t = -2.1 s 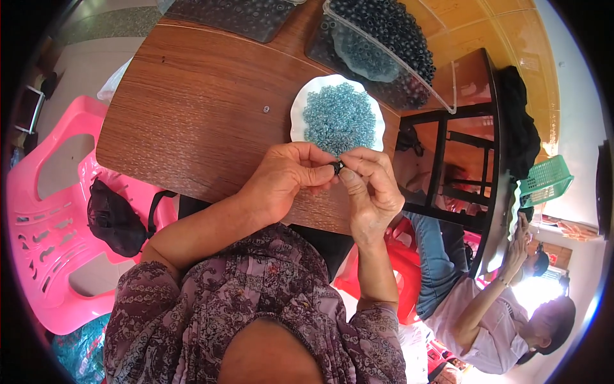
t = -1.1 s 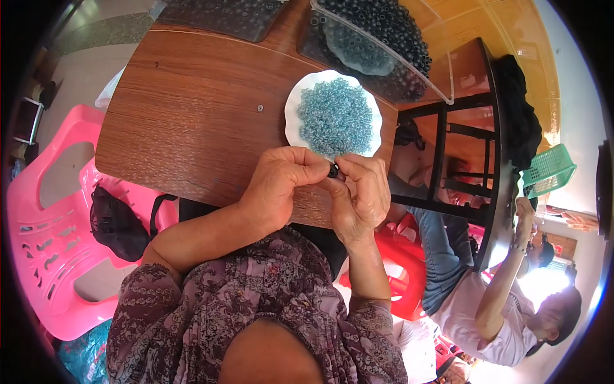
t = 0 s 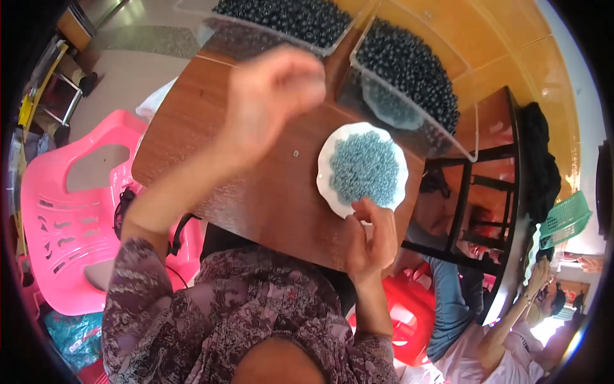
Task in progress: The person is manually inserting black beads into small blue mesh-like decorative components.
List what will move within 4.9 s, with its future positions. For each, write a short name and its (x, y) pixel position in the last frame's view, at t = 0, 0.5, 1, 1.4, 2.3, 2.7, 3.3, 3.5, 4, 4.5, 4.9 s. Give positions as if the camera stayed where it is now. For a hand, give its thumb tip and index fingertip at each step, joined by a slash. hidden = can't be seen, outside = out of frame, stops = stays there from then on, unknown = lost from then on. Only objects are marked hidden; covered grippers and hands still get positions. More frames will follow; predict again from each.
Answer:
black bead: hidden hidden hidden hidden hidden hidden hidden hidden hidden (414, 85) (343, 149)
left hand: (316, 86)/(316, 70) (272, 3)/outside (370, 35)/(378, 38) (379, 53)/(378, 50) (373, 65)/(377, 66) (366, 65)/(369, 66) (370, 63)/(373, 64) (404, 74)/(410, 72) (394, 83)/(396, 76) (414, 80)/(416, 81) (338, 137)/(350, 142)
right hand: (353, 216)/(366, 199) (318, 174)/(310, 156) (283, 154)/(287, 151) (290, 155)/(290, 153) (312, 136)/(311, 133) (304, 145)/(303, 140) (333, 173)/(336, 171) (329, 184)/(334, 182) (340, 198)/(346, 194) (355, 202)/(360, 200) (343, 202)/(349, 194)

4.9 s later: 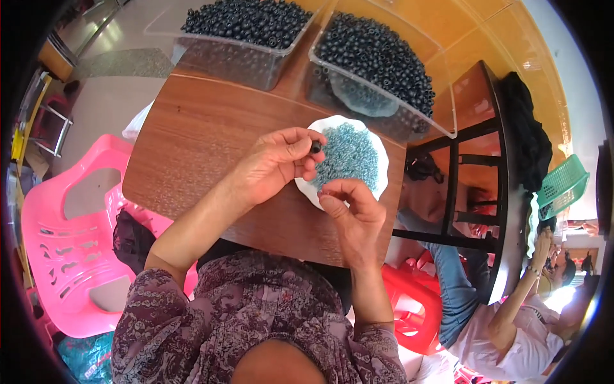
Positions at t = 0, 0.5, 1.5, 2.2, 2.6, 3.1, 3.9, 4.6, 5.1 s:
black bead: (316, 147) (314, 178) (318, 197) (325, 195) (328, 180) (323, 169) (322, 171) (333, 198) (333, 208)
left hand: (308, 136)/(323, 140) (307, 175)/(322, 172) (314, 196)/(323, 192) (322, 195)/(330, 188) (324, 179)/(332, 174) (316, 168)/(325, 165) (316, 169)/(324, 165) (325, 195)/(336, 190) (325, 205)/(335, 202)
right hand: (322, 198)/(327, 190) (328, 201)/(335, 192) (325, 208)/(331, 201) (334, 209)/(333, 199) (335, 199)/(336, 186) (398, 63)/(397, 56) (399, 71)/(396, 68) (344, 211)/(351, 198) (338, 220)/(345, 209)

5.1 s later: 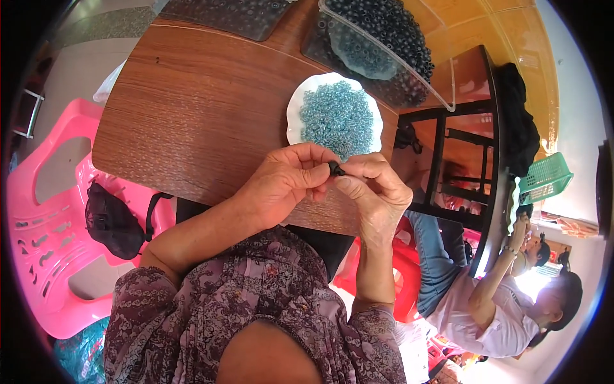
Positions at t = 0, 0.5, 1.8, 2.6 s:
black bead: (333, 168) (333, 175) (335, 183) (330, 176)
left hand: (325, 165)/(335, 162) (327, 177)/(333, 169) (322, 186)/(327, 179) (319, 169)/(327, 175)

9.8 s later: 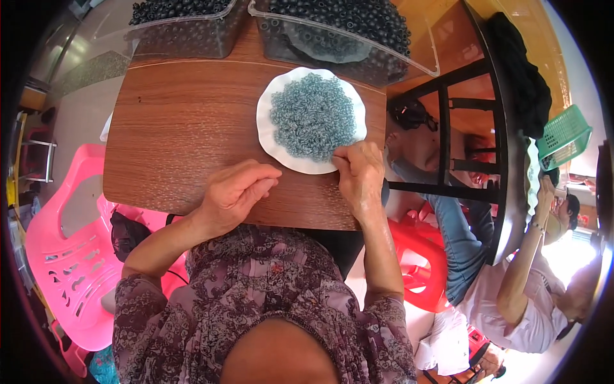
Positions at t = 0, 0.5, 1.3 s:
left hand: (269, 181)/(276, 173) (317, 149)/(323, 130) (357, 29)/(349, 19)
right hand: (340, 159)/(341, 154) (338, 148)/(343, 142) (346, 149)/(351, 144)

